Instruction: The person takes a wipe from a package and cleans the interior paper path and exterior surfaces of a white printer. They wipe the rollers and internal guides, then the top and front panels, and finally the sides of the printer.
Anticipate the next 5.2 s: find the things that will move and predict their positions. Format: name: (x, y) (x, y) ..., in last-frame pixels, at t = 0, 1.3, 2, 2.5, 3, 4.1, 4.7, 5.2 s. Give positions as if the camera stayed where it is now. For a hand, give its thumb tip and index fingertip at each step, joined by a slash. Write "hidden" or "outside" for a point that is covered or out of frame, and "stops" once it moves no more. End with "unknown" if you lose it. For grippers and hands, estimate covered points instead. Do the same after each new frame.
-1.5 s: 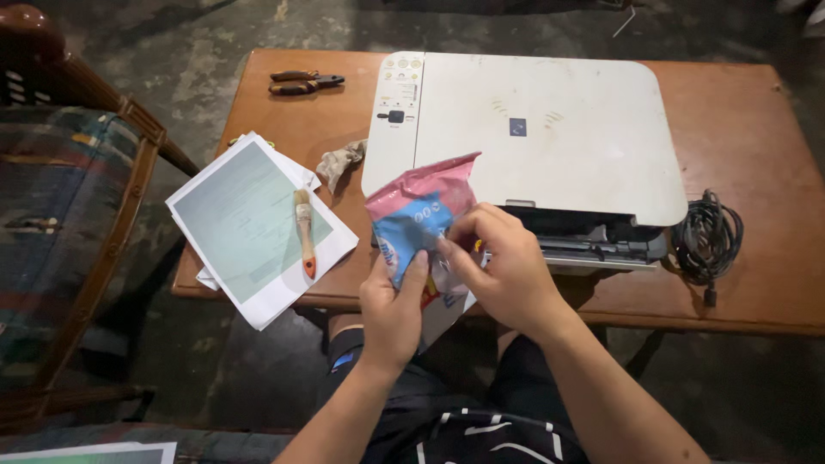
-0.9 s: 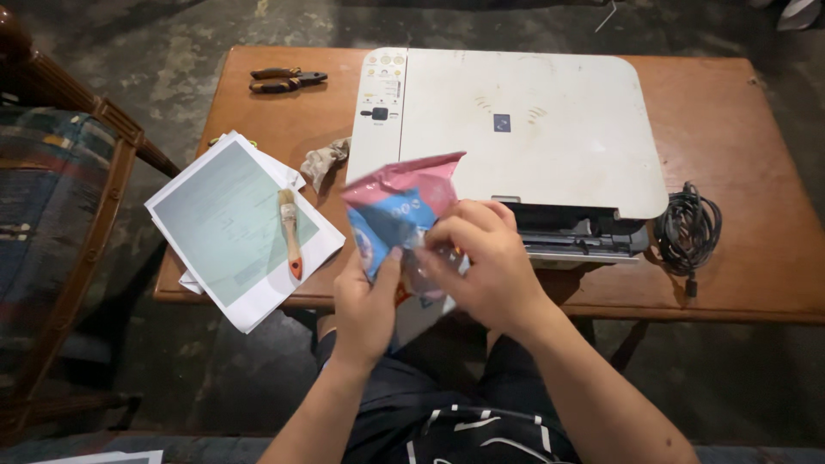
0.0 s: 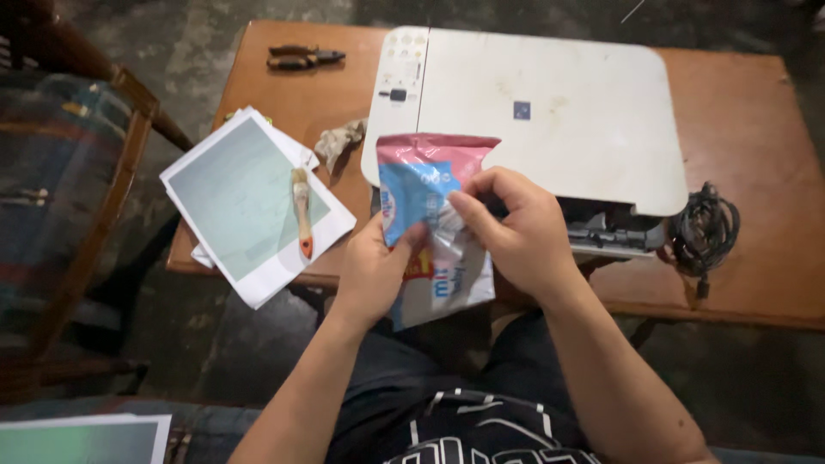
pink and blue baby wipes package: (436, 229) (429, 225) (459, 279) (451, 282) (438, 261) (340, 246) (353, 225) (344, 232)
white wet wipe: hidden (434, 235) (449, 229) (561, 200) (571, 204) (507, 264) (418, 302) (385, 250)
left hand: (421, 227)/(423, 221) (424, 223)/(421, 219) (440, 238)/(440, 228) (435, 244)/(432, 242) (437, 239)/(426, 228) (319, 227)/(290, 201) (352, 210)/(332, 186) (361, 241)/(367, 226)
right hand: (457, 202)/(466, 204) (453, 241)/(469, 236) (467, 215)/(481, 212) (605, 149)/(608, 145) (599, 143)/(579, 142) (492, 238)/(482, 215) (397, 281)/(394, 271) (392, 216)/(380, 221)

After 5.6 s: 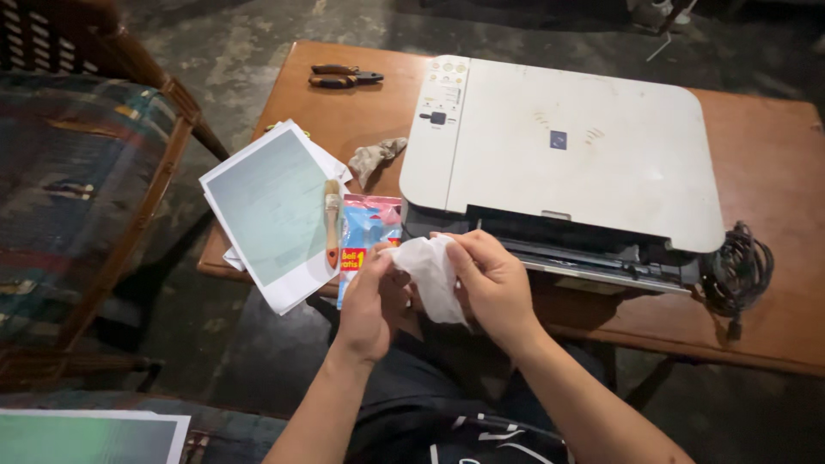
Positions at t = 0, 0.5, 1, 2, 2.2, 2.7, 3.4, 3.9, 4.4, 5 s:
white wet wipe: (431, 275) (438, 277) (596, 262) (562, 313) (543, 309) (567, 293) (614, 284) (550, 257) (574, 260) (603, 274)
left hand: (387, 262)/(401, 255) (420, 270)/(422, 271) (348, 238)/(350, 238) (537, 317)/(534, 312) (536, 321)/(524, 315) (537, 287)/(532, 284) (528, 240)/(515, 234) (500, 250)/(496, 243) (495, 247)/(488, 254) (496, 248)/(489, 259)
right hand: (450, 250)/(434, 241) (463, 258)/(458, 259) (672, 236)/(646, 233) (598, 317)/(588, 291) (600, 308)/(571, 294) (577, 301)/(563, 271) (700, 302)/(701, 287) (539, 279)/(540, 267) (554, 282)/(551, 258) (612, 291)/(591, 268)

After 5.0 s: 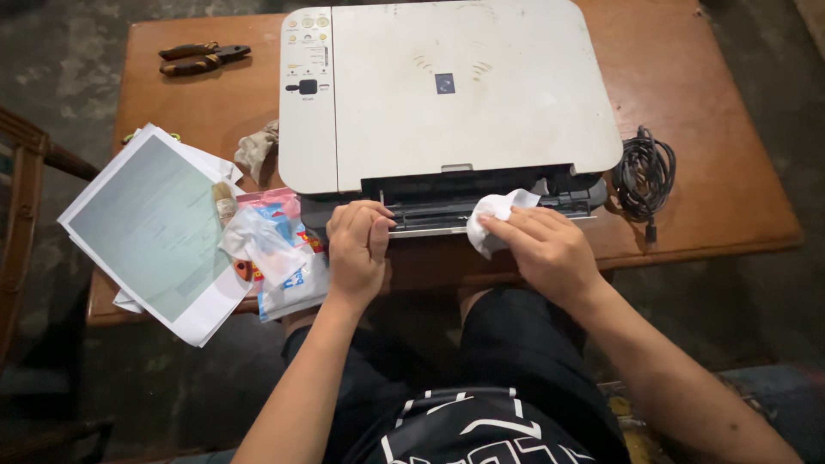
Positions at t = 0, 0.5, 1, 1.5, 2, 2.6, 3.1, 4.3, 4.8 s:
white wet wipe: (496, 217) (527, 202) (508, 212) (536, 211) (515, 217) (522, 211) (540, 208) (386, 211) (365, 211)
left hand: (385, 216)/(386, 228) (386, 215)/(389, 228) (384, 214)/(387, 229) (385, 215)/(388, 229) (386, 215)/(387, 229) (384, 214)/(386, 230) (384, 217)/(382, 231) (374, 230)/(363, 209) (366, 226)/(358, 212)
right hand: (509, 231)/(483, 214) (527, 210)/(519, 191) (517, 229)/(501, 213) (551, 225)/(555, 218) (519, 236)/(523, 238) (531, 236)/(528, 226) (556, 226)/(561, 214) (405, 237)/(389, 227) (377, 238)/(361, 228)

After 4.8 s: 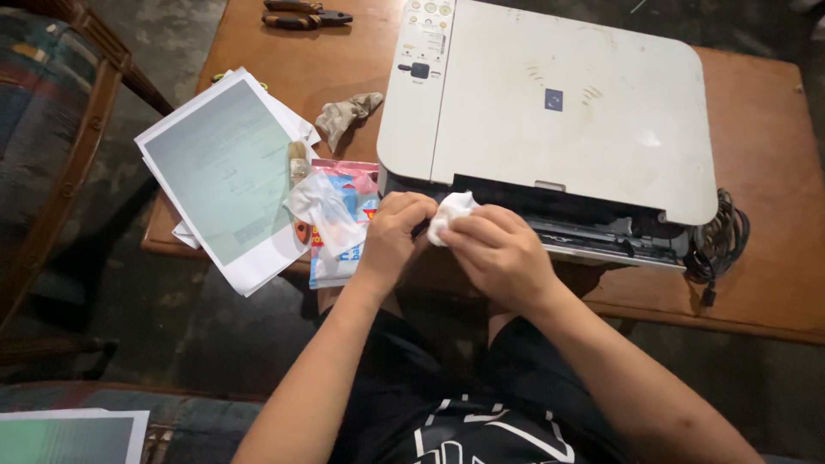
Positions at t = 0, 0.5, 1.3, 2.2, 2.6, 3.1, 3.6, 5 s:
white wet wipe: (450, 215) (493, 205) (495, 210) (474, 207) (468, 211) (481, 224) (502, 223) (619, 242)
left hand: (438, 228)/(435, 213) (449, 235)/(440, 212) (451, 245)/(436, 217) stops
right hand: (453, 245)/(444, 231) (516, 203)/(515, 192) (505, 220)/(485, 221) (493, 221)/(478, 224) (523, 232)/(487, 234) (494, 244)/(471, 240) (518, 252)/(499, 241) (633, 268)/(615, 259)

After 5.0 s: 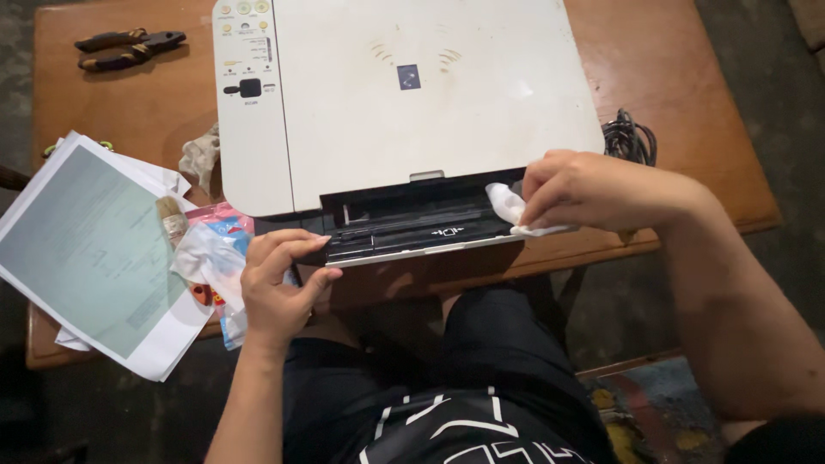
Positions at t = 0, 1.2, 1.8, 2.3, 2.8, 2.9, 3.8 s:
white wet wipe: (513, 209) (531, 200) (527, 201) (556, 206) stops
left hand: (342, 269)/(322, 243) (321, 191)/(309, 186) (328, 193)/(313, 187) stops
right hand: (532, 233)/(516, 226) (535, 217)/(533, 210) (528, 212)/(522, 203) (555, 210)/(550, 201) (561, 205)/(558, 198) (557, 205)/(554, 199) (564, 212)/(562, 197)

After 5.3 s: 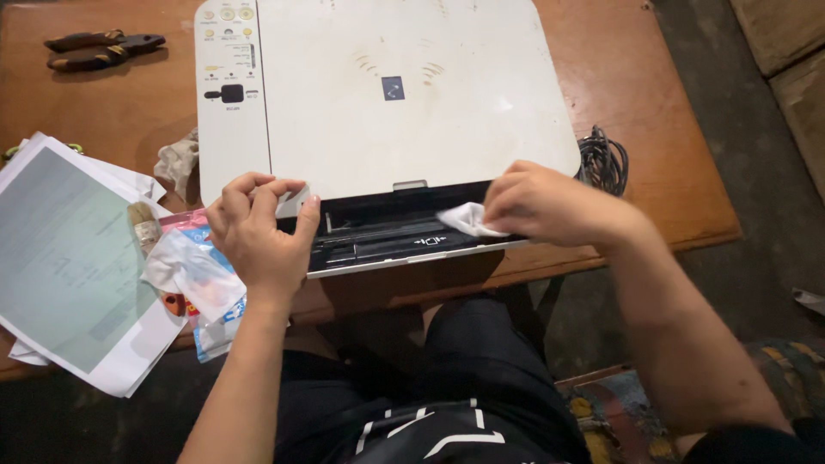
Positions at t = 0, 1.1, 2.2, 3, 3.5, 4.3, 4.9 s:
white wet wipe: (469, 220) (491, 213) (395, 232) (412, 230) (362, 235) (327, 225) (287, 210)
left hand: (317, 201)/(300, 192) (317, 203)/(302, 193) (315, 202)/(302, 194) (314, 199)/(301, 192) (312, 199)/(296, 191) (269, 202)/(268, 174) (246, 209)/(239, 166)
right hand: (489, 231)/(484, 227) (507, 205)/(513, 211) (406, 232)/(401, 228) (420, 228)/(417, 225) (368, 237)/(369, 234) (329, 224)/(324, 214) (306, 220)/(294, 218)

